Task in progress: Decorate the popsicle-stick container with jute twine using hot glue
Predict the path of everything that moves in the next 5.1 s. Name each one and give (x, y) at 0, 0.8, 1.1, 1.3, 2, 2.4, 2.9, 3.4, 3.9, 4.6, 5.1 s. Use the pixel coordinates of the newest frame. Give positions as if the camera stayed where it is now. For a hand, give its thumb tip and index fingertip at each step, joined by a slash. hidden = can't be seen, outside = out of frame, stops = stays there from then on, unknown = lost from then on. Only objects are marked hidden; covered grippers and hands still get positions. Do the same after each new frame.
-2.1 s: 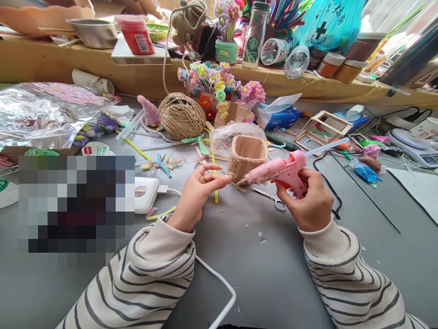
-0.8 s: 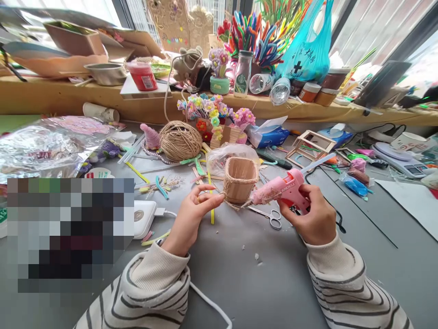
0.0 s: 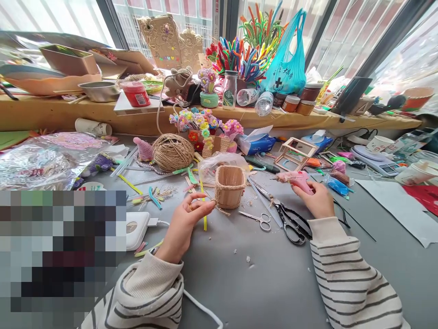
left hand: (215, 202)/(205, 196) (216, 203)/(206, 197) (215, 204)/(206, 197) (215, 205)/(206, 197) (217, 207)/(209, 199) (222, 210)/(214, 202) (223, 213)/(215, 204) (225, 215)/(216, 205) (226, 218)/(214, 207) stops
right hand: (291, 185)/(301, 187) (287, 181)/(297, 185) (264, 194)/(264, 191) (225, 225)/(227, 210) (231, 213)/(231, 215) (233, 213)/(233, 215) (234, 212)/(234, 213) (235, 213)/(234, 213) (234, 214)/(233, 215) stops

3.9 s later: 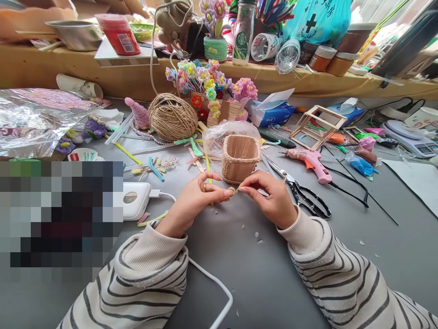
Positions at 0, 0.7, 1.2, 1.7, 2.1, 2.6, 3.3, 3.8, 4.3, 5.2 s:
right hand: (243, 189)/(241, 190) (241, 191)/(240, 192) (241, 191)/(240, 192) (242, 189)/(239, 186) (245, 189)/(243, 190) (237, 192)/(239, 194) (237, 192)/(241, 195) (240, 188)/(241, 190) (236, 189)/(239, 192) (234, 201)/(239, 201)

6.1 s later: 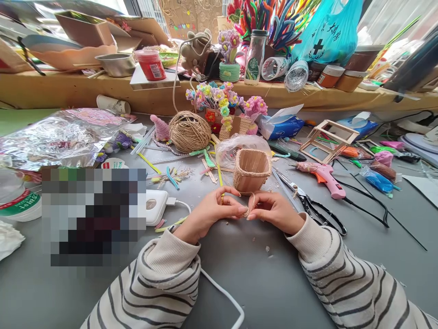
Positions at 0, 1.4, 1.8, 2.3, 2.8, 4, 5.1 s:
left hand: (247, 209)/(239, 196) (247, 214)/(252, 211) (238, 200)/(242, 206) (237, 193)/(243, 196) (237, 195)/(240, 191) (247, 201)/(238, 187) (246, 201)/(238, 189)
right hand: (246, 217)/(252, 217) (244, 221)/(249, 219) (263, 213)/(259, 217) outside/(181, 305) outside/(192, 291) (249, 202)/(251, 206) (251, 197)/(252, 207)

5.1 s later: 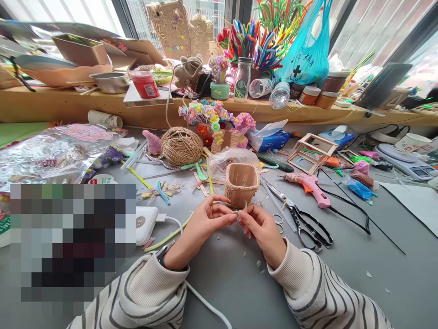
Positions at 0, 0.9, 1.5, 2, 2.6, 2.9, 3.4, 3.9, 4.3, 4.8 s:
left hand: (237, 215)/(229, 202) (239, 222)/(231, 206) (240, 222)/(234, 210) (239, 220)/(230, 206) (241, 226)/(232, 206) (238, 219)/(228, 205) (239, 222)/(229, 205) (237, 220)/(227, 205) (236, 217)/(225, 201) (238, 219)/(225, 199)

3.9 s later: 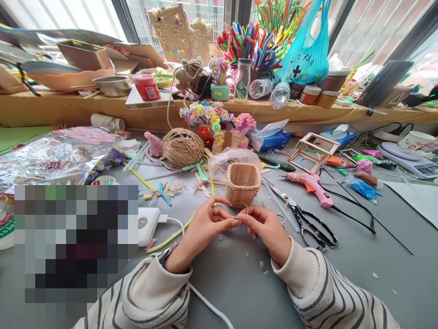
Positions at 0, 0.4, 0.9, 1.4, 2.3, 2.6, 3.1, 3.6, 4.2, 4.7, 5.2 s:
short piece of jute twine: (242, 210) (242, 212) (241, 214) (237, 215) (237, 211) (238, 212) (239, 207) (240, 203) (239, 206) (243, 201) (240, 205)
left hand: (240, 220)/(230, 205) (239, 218)/(227, 202) (241, 219)/(228, 200) (235, 206)/(228, 200) (235, 211)/(226, 199) (235, 213)/(226, 200) (234, 214)/(236, 203) (230, 208)/(230, 208) (228, 206)/(230, 205) (236, 199)/(236, 201) (230, 206)/(228, 207)
right hand: (239, 216)/(240, 220) (239, 215)/(243, 220) (241, 213)/(244, 220) (242, 211)/(245, 220) (242, 212)/(241, 219) (248, 204)/(243, 217) (244, 214)/(243, 223) (245, 221)/(244, 217) (251, 208)/(249, 208) stops

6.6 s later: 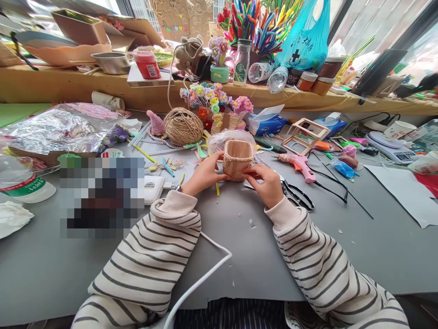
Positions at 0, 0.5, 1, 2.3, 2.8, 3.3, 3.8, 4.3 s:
short piece of jute twine: (237, 178) (239, 178) (240, 175) (226, 144) (223, 145) (223, 145) (223, 151) (224, 155)
popsicle-stick container: (238, 159) (239, 160) (238, 159) (226, 144) (221, 141) stops
left hand: (230, 177)/(228, 156) (234, 180)/(231, 155) (236, 179)/(232, 156) (228, 157)/(218, 149) (224, 154)/(215, 149) (223, 156)/(222, 149) (216, 148)/(220, 149) (219, 151)/(218, 145)
right hand: (245, 175)/(242, 174) (246, 174)/(245, 172) (246, 172)/(246, 171) (233, 145)/(233, 145) (231, 147)/(232, 148) (230, 147)/(233, 151) (228, 150)/(233, 153) (228, 152)/(231, 153)

